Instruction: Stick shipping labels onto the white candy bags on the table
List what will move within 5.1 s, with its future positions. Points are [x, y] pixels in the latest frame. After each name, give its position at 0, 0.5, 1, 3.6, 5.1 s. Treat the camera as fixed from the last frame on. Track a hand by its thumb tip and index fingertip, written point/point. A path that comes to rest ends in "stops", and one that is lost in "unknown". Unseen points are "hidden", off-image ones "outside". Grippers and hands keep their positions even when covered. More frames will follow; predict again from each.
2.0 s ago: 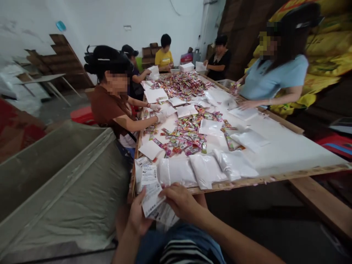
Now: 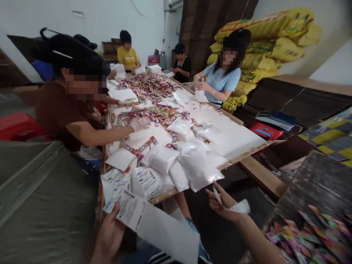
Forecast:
strip of shipping labels: [149, 220] [156, 192] [149, 196] hidden [116, 210]
white candy bag: [151, 182] [151, 182] [151, 182] [151, 182] [145, 189]
left hand: [124, 203]/[125, 193] [141, 181]/[142, 175] [137, 189]/[135, 180] unknown
right hand: [210, 178]/[210, 186] [191, 119]/[185, 123] unknown

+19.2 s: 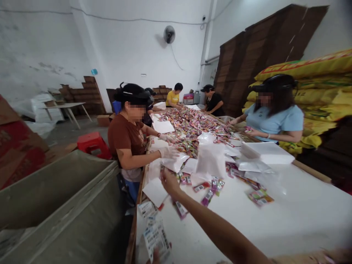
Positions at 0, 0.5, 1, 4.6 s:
strip of shipping labels: hidden [158, 247] [159, 246] outside
white candy bag: hidden [204, 151] hidden [236, 245]
white candy bag: [211, 160] [259, 212] [279, 238] [279, 238]
right hand: [165, 182]/[161, 181] [227, 210]/[237, 201] unknown

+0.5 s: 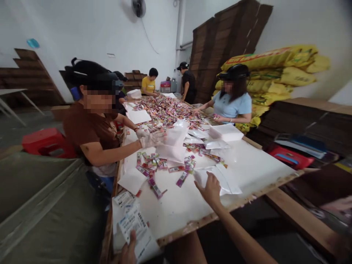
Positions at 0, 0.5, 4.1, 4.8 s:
strip of shipping labels: [137, 232] [137, 231] [153, 259] [118, 260]
white candy bag: [176, 137] hidden [199, 209] [199, 210]
white candy bag: [217, 180] [228, 194] stops
left hand: [131, 229]/[134, 232] [137, 230]/[137, 224] [155, 259]/[151, 247] [94, 258]/[98, 243]

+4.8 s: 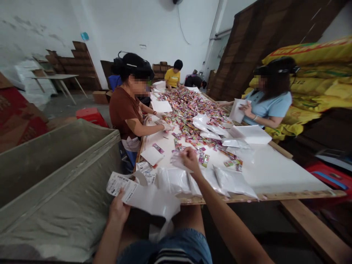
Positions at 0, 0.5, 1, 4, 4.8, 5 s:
strip of shipping labels: [140, 197] [148, 187] [158, 191] hidden [144, 188] [144, 190]
white candy bag: [210, 135] [210, 135] [210, 135] [202, 123] [182, 149] [185, 138]
left hand: [127, 189]/[128, 183] [149, 185]/[148, 180] unknown
right hand: [182, 156]/[180, 157] [163, 185]/[164, 169] [170, 201]/[168, 202] [209, 130]/[205, 124] [197, 156]/[191, 147] [192, 141]/[191, 139]

